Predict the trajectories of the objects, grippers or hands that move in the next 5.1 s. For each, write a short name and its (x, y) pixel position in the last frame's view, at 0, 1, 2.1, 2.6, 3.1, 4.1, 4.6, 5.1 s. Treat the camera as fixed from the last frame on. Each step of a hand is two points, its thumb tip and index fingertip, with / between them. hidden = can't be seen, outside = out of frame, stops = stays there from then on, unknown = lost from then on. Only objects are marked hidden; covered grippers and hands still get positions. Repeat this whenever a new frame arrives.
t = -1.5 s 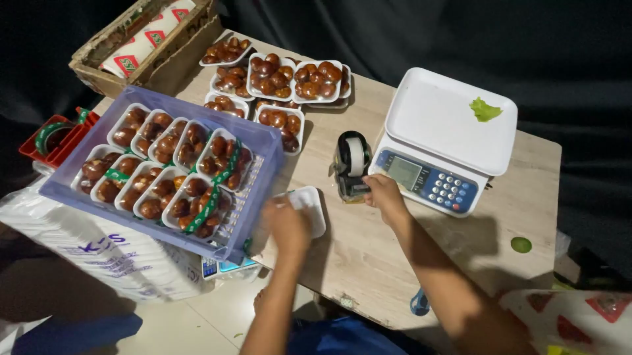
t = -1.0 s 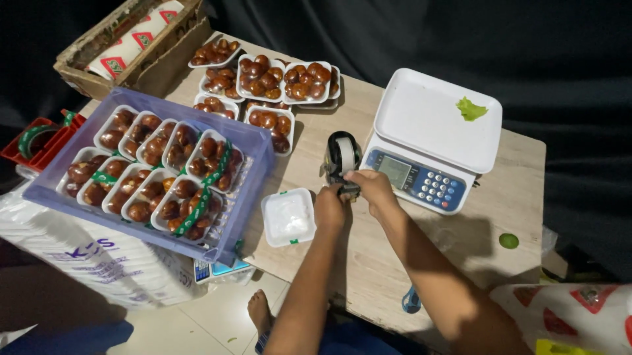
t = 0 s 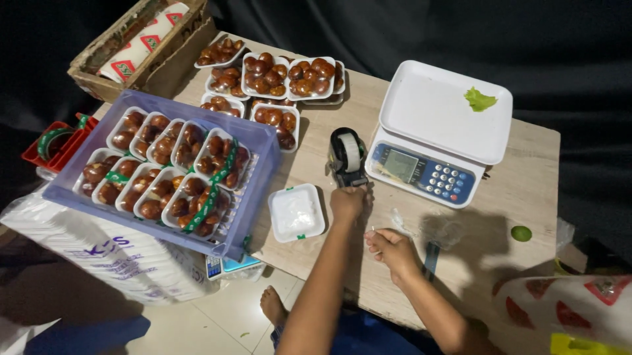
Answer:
white tray of tomatoes with green band: (296, 212) (296, 212) (296, 210) (299, 209) (302, 209) (302, 208) (309, 210) (309, 210)
left hand: (369, 188)/(372, 195) (299, 196)/(298, 193) (275, 205)/(274, 206) (269, 203)/(271, 205) (284, 199)/(281, 205) (331, 199)/(324, 188) (361, 180)/(361, 180) (350, 185)/(346, 181)
right hand: (370, 233)/(368, 234) (338, 230)/(336, 223) (321, 200)/(320, 196) (336, 200)/(337, 193) (312, 216)/(331, 195) (371, 163)/(373, 165) (359, 161)/(362, 163) (375, 214)/(375, 214)

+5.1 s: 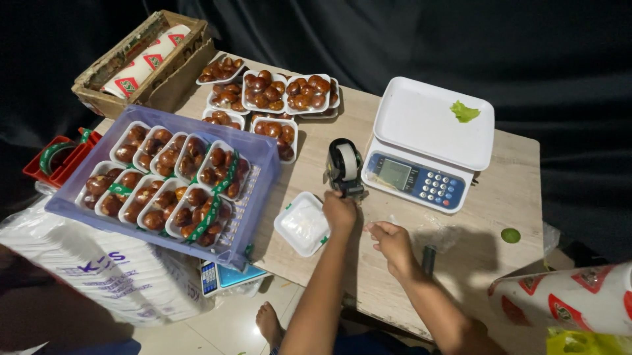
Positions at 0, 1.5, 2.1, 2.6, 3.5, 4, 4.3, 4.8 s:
white tray of tomatoes with green band: (303, 224) (298, 217) (298, 219) (301, 223) (335, 221) (316, 222) (294, 222) (296, 221)
left hand: (343, 197)/(339, 194) (288, 238)/(286, 235) (289, 240)/(280, 241) (301, 235)/(285, 242) (336, 234)/(322, 211) (265, 210)/(263, 189) (224, 166)/(206, 160) (233, 164)/(217, 165)
right hand: (368, 224)/(368, 224) (319, 217)/(310, 195) (318, 206)/(318, 195) (308, 257)/(308, 227) (351, 226)/(334, 202) (338, 208)/(329, 213) (312, 200)/(313, 211) (342, 231)/(341, 233)

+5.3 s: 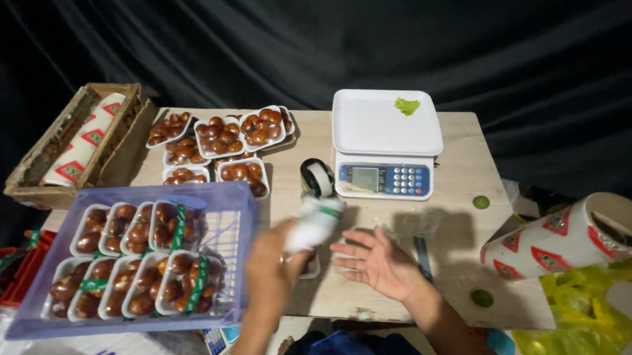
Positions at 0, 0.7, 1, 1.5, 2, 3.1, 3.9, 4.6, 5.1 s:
white tray of tomatoes with green band: (314, 224) (359, 262) (368, 262) (374, 263) (374, 263) (374, 263) (372, 269) stops
black tape dispenser: (318, 181) (318, 181) (318, 181) (326, 186) (327, 186) (333, 189) stops
left hand: (308, 250)/(294, 223) (342, 272)/(322, 260) (345, 262)/(327, 250) (338, 212)/(329, 204) (336, 209)/(328, 206) (355, 213)/(352, 208) (353, 235)/(357, 235) (352, 231)/(351, 220) (363, 245)/(364, 235)
right hand: (377, 225)/(343, 235) (376, 256)/(369, 249) (395, 252)/(387, 247) (324, 196)/(331, 197) (361, 238)/(359, 242) (394, 237)/(386, 220) (384, 268)/(390, 253) (403, 268)/(398, 259) (376, 303)/(381, 262)

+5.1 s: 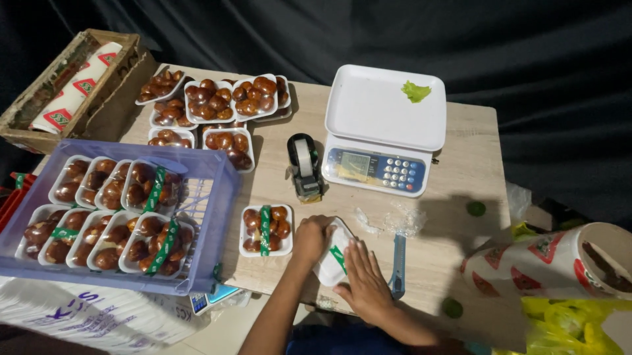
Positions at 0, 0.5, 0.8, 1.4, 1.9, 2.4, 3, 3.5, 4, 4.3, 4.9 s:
white tray of tomatoes with green band: (334, 251) (332, 249) (332, 249) (332, 249) (332, 249) (332, 249) (335, 248) (336, 249) (338, 248) (338, 250) (282, 227)
left hand: (332, 226)/(336, 217) (306, 194)/(297, 180) (311, 191)/(307, 185) (303, 193)/(296, 192) (313, 185)/(314, 190) (305, 192)/(304, 194) (322, 231)/(324, 226) (322, 228)/(315, 225) (329, 225)/(319, 221) (341, 239)/(322, 222) (318, 260)/(318, 242)
right hand: (332, 286)/(344, 246) (333, 185)/(330, 185) (309, 172)/(318, 175) (326, 223)/(326, 227) (326, 217)/(322, 219) (328, 217)/(324, 217) (339, 264)/(348, 261) (339, 269)/(352, 270) (316, 288)/(324, 248) (357, 323)/(349, 304) (314, 209)/(296, 221)

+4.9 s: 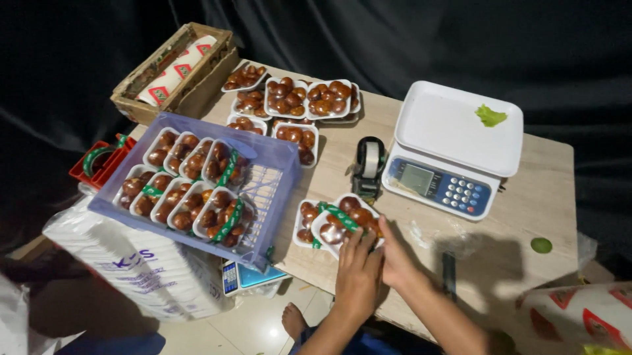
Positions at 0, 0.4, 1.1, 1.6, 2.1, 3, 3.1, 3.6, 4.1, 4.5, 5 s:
white tray of tomatoes with green band: (348, 225) (321, 229) (318, 210) stops
white tray of tomatoes with green band: (223, 217) (223, 217) (223, 217) (225, 215) (225, 222) (378, 250) (378, 251) (393, 258) stops
left hand: (379, 264)/(383, 246) (313, 264)/(307, 256) (312, 227)/(301, 219) (224, 214)/(202, 212) (235, 220)/(214, 216) (391, 287)/(396, 277) (392, 294)/(401, 283) (376, 257)/(383, 244) (365, 198)/(366, 193) (361, 202)/(362, 194) (384, 192)/(381, 201)
right hand: (379, 214)/(358, 223) (338, 202)/(332, 215) (337, 206)/(336, 208) (344, 225)/(343, 224) (370, 249)/(366, 245) (400, 229)/(392, 227) (401, 228)/(394, 228) (409, 214)/(401, 215) (369, 184)/(373, 186) (383, 220)/(378, 230) (383, 231)/(377, 234)

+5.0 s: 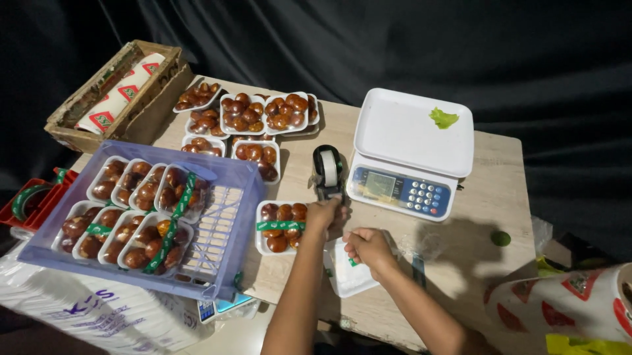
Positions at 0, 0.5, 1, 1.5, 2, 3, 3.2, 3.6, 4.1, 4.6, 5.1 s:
left hand: (348, 197)/(346, 206) (335, 196)/(333, 201) (339, 223)/(341, 218) (352, 242)/(353, 241) (351, 239)/(353, 238) (347, 236)/(349, 235) (350, 237)/(348, 238) (355, 247)/(347, 252) (332, 197)/(321, 178) (324, 193)/(328, 185) (324, 195)/(324, 187)
right hand: (350, 237)/(344, 240) (349, 228)/(345, 232) (362, 265)/(368, 243) (354, 295)/(381, 273) (352, 292)/(384, 274) (325, 277)/(345, 242) (327, 327)/(333, 288) (365, 316)/(362, 297) (340, 177)/(341, 181) (331, 179)/(332, 180) (341, 210)/(340, 209)

